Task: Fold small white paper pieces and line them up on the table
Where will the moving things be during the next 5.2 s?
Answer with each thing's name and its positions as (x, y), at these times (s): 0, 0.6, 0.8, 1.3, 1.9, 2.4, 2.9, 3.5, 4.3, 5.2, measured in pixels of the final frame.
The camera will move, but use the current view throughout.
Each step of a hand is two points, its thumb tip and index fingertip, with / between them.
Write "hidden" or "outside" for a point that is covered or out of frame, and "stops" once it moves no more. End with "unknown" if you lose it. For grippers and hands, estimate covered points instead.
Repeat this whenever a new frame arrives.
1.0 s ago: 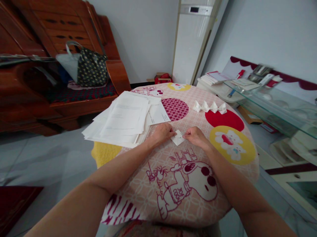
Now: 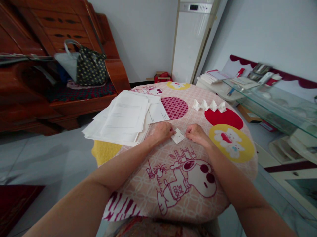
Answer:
left hand: (174, 132)/(170, 133) (172, 132)/(170, 133) (169, 132)/(170, 132) (171, 132)/(170, 132) (169, 134)/(171, 132) (168, 134)/(173, 130) (173, 131)/(174, 131) (180, 129)/(177, 127) (173, 136)/(174, 132) (170, 137)/(175, 139)
right hand: (186, 136)/(186, 136) (176, 134)/(175, 134) (176, 135)/(175, 134) (176, 135)/(175, 134) (175, 134)/(175, 134) (180, 131)/(180, 132) (179, 133)/(182, 133) (177, 129)/(173, 123) (179, 135)/(185, 139) (181, 144)/(180, 145)

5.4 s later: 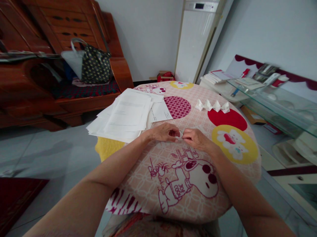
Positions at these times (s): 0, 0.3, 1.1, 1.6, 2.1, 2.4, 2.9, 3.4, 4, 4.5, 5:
left hand: (176, 141)/(178, 139) (178, 140)/(179, 140) (176, 135)/(173, 136) (176, 134)/(173, 135) (176, 134)/(174, 135) (175, 135)/(174, 135) (176, 134)/(173, 135) (170, 134)/(168, 136) stops
right hand: (184, 139)/(185, 145) (184, 138)/(184, 142) (187, 138)/(187, 140) (188, 138)/(188, 141) (183, 137)/(188, 139) (185, 138)/(187, 139) (181, 136)/(179, 135) (181, 137)/(179, 135) stops

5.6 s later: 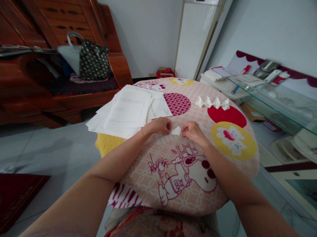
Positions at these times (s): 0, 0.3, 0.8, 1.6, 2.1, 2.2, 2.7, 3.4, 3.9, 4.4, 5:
small folded white paper: (176, 132) (177, 131) (179, 131) (180, 130) (180, 125) (179, 124) (180, 121) (182, 121) (185, 123) (182, 125) (180, 127)
left hand: (168, 133)/(169, 132) (169, 131)/(172, 131) (176, 131)/(174, 130) (175, 130)/(176, 130) (179, 123)/(179, 119) (179, 122)/(178, 118) (179, 121)/(176, 118) (180, 123)/(176, 120) (181, 120)/(180, 122) (182, 118)/(182, 123) (182, 122)/(182, 124)
right hand: (182, 135)/(181, 133) (185, 135)/(184, 133) (184, 132)/(185, 131) (183, 129)/(184, 132) (191, 118)/(188, 124) (191, 117)/(189, 123) (184, 122)/(184, 126) stops

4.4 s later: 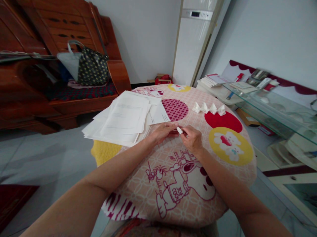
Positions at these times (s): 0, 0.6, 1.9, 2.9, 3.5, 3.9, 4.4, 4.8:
small folded white paper: (180, 130) (179, 132) (176, 134) (177, 132) (177, 132) (178, 139) (178, 142) (178, 143)
left hand: (180, 124)/(180, 129) (180, 128)/(180, 130) (180, 129)/(177, 129) (178, 125)/(173, 132) (181, 131)/(176, 135) (178, 138)/(178, 138) (171, 138)/(176, 136) (172, 139)/(176, 143)
right hand: (183, 132)/(179, 132) (183, 131)/(181, 132) (177, 133)/(177, 137) (178, 133)/(181, 139) (178, 132)/(180, 138) (180, 137)/(184, 142) (181, 140)/(183, 142) (182, 141)/(180, 144)

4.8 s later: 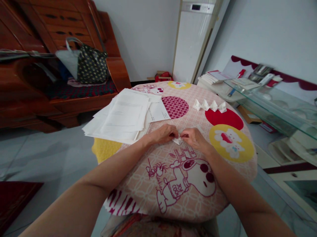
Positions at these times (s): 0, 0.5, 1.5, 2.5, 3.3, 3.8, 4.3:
small folded white paper: (178, 140) (179, 140) (178, 138) (178, 138) (181, 133) stops
left hand: (172, 137)/(176, 140) (175, 141)/(175, 143) (171, 137)/(171, 140) (173, 135)/(172, 136) (179, 130)/(175, 132) stops
right hand: (183, 138)/(180, 141) (181, 143)/(182, 146) (183, 138)/(184, 140) (182, 136)/(183, 138) (184, 129)/(184, 134) (183, 129)/(186, 134) (180, 134)/(181, 136)

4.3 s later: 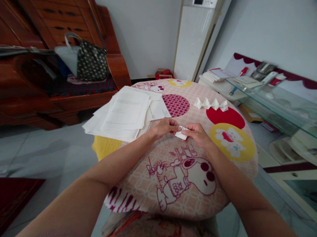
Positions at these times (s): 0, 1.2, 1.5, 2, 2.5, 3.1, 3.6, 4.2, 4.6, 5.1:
left hand: (182, 130)/(177, 131) (182, 131)/(178, 133) (180, 127)/(176, 130) (181, 131)/(177, 132) (178, 129)/(177, 128) (174, 136)/(174, 138) (174, 135)/(174, 138) (175, 134)/(171, 137) stops
right hand: (181, 132)/(182, 135) (180, 134)/(184, 137) (180, 130)/(181, 132) (183, 131)/(185, 135) (184, 130)/(187, 133) (180, 138)/(181, 141) (182, 139)/(183, 142) (183, 136)/(185, 140) stops

